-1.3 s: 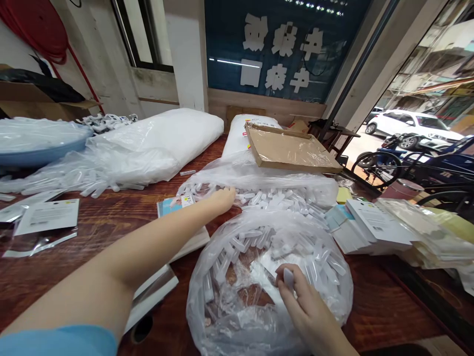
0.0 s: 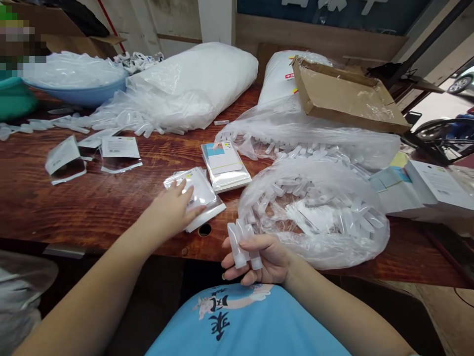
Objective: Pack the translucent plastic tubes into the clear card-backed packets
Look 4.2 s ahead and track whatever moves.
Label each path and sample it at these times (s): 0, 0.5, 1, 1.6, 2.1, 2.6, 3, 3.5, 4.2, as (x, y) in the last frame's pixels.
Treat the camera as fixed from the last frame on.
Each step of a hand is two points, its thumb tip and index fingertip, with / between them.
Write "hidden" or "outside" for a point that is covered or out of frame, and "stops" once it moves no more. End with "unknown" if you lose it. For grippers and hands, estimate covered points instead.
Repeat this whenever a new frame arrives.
clear card-backed packet: (193, 190) (190, 197) (182, 210) (182, 222) (191, 232) (197, 231) (204, 233) (208, 236) (219, 237)
bunch of translucent plastic tubes: (244, 245) (209, 249) (202, 255) (214, 251) (223, 257) (224, 251) (223, 261) (227, 261) hidden
left hand: (202, 204)/(196, 188) (186, 222)/(197, 207) (179, 234)/(190, 221) (200, 251)/(198, 227) (213, 270)/(217, 239) (211, 269)/(219, 236) (221, 280)/(230, 244) (215, 284)/(233, 240) (213, 291)/(225, 237)
right hand: (244, 245)/(225, 248) (201, 259)/(194, 257) (192, 259)/(187, 264) (202, 254)/(202, 252) (225, 245)/(240, 221) (235, 238)/(241, 221) (221, 247)/(241, 208) (227, 289)/(232, 217) (241, 263)/(231, 216)

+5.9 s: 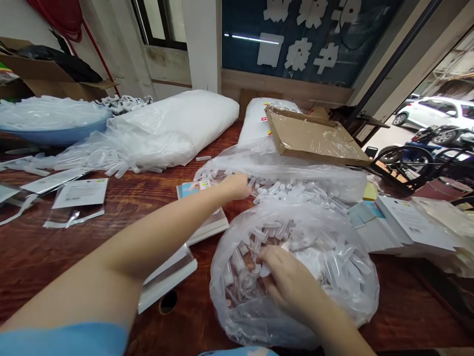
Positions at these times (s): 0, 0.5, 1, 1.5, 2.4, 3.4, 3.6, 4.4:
clear card-backed packet: (169, 267) (169, 267) (169, 267) (169, 267) (158, 242) (152, 240) stops
bunch of translucent plastic tubes: (264, 269) (282, 280) (300, 278) (258, 339) (200, 324) (275, 261) (279, 262) (232, 289)
left hand: (252, 185)/(248, 181) (257, 196)/(256, 189) (254, 194)/(253, 187) (236, 320)/(270, 293) (173, 268)/(174, 246) (248, 190)/(249, 190) (260, 191)/(257, 188) (191, 282)/(196, 282)
right hand: (273, 278)/(256, 266) (290, 293)/(274, 281) (292, 280)/(285, 268) (244, 331)/(224, 327) (183, 334)/(175, 327) (259, 262)/(260, 262) (264, 264)/(263, 264) (224, 284)/(217, 278)

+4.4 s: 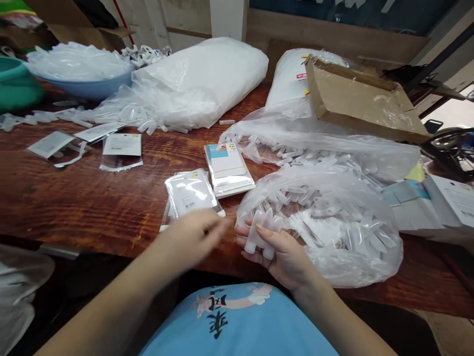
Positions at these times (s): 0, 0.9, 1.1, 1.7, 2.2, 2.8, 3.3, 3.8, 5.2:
clear card-backed packet: (191, 195) (194, 201) (190, 203) (196, 210) (202, 207) (213, 215) (220, 220) (210, 218) (224, 230)
bunch of translucent plastic tubes: (263, 232) (196, 245) (197, 245) (219, 233) (237, 233) (256, 259) (233, 265) (216, 246) hidden
left hand: (227, 221)/(228, 224) (176, 224)/(186, 202) (176, 228)/(162, 197) (202, 233)/(198, 208) (210, 235)/(209, 210) (207, 244)/(211, 225) (218, 269)/(223, 241) (211, 259)/(216, 231) (213, 304)/(236, 253)
right hand: (257, 227)/(248, 223) (183, 254)/(182, 254) (183, 262)/(182, 258) (206, 234)/(208, 234) (230, 236)/(234, 219) (244, 267)/(239, 237) (225, 268)/(242, 265) (257, 257)/(248, 227) (226, 263)/(225, 217)

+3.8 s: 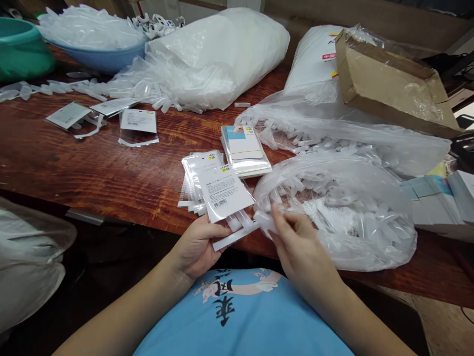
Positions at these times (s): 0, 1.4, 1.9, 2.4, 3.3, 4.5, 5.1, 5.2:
clear card-backed packet: (225, 198) (237, 211) (173, 167) (106, 121) stops
clear card-backed packet: (201, 166) (201, 166) (201, 166) (201, 166) (201, 166) (201, 166) (209, 175) (209, 175)
bunch of translucent plastic tubes: hidden hidden hidden hidden (316, 212) (260, 234) (238, 231) (236, 231)
left hand: (234, 231)/(238, 206) (240, 268)/(261, 225) unknown
right hand: (277, 233)/(270, 204) (248, 236)/(247, 193) (346, 204)/(337, 198) (335, 205)/(323, 203) (332, 229)/(317, 215) (259, 238)/(239, 243) (233, 238)/(216, 236) (231, 239)/(214, 236)

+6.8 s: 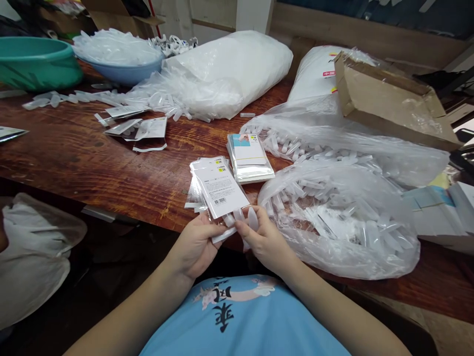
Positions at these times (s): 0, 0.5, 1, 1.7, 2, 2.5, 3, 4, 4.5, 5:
clear card-backed packet: (221, 194) (229, 203) (223, 200) (229, 204) (239, 212) (240, 212) (242, 211) (210, 186) hidden hidden
bunch of translucent plastic tubes: (241, 219) (249, 224) (247, 221) (239, 227) (240, 242) hidden hidden hidden hidden hidden
left hand: (232, 226)/(232, 199) (243, 242)/(250, 212) (235, 233)/(241, 204) (234, 245)/(247, 214) (233, 262)/(252, 229) (241, 266)/(261, 222) (242, 260)/(259, 221) (203, 211)/(220, 191) unknown
right hand: (236, 223)/(242, 216) (250, 220)/(256, 210) (259, 236)/(260, 227) (262, 244)/(246, 232) (257, 239)/(258, 201) (251, 233)/(255, 197) (260, 232)/(258, 201) (292, 230)/(282, 213) (364, 221)/(355, 211) (350, 221)/(348, 218)

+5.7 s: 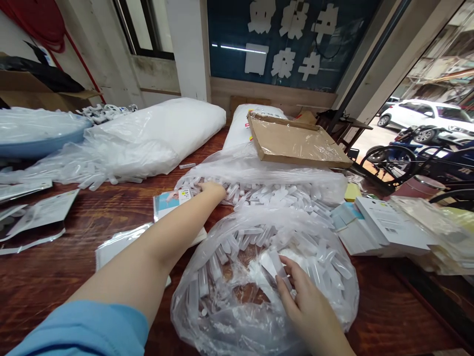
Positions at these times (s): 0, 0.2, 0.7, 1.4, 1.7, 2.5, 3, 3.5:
clear card-backed packet: (118, 247) (118, 247) (118, 247) (118, 247) (118, 247) (122, 266) (118, 284) (89, 324)
bunch of translucent plastic tubes: (276, 265) (276, 266) (276, 283) outside outside outside outside outside
left hand: (227, 193)/(223, 188) (225, 195)/(221, 191) (232, 199)/(228, 188) outside/(217, 353) outside/(206, 346) (131, 296)/(138, 265) (104, 327)/(133, 291) outside/(73, 307)
right hand: (281, 275)/(280, 257) (283, 278)/(280, 260) (278, 287)/(270, 270) outside/(186, 354) outside outside outside outside

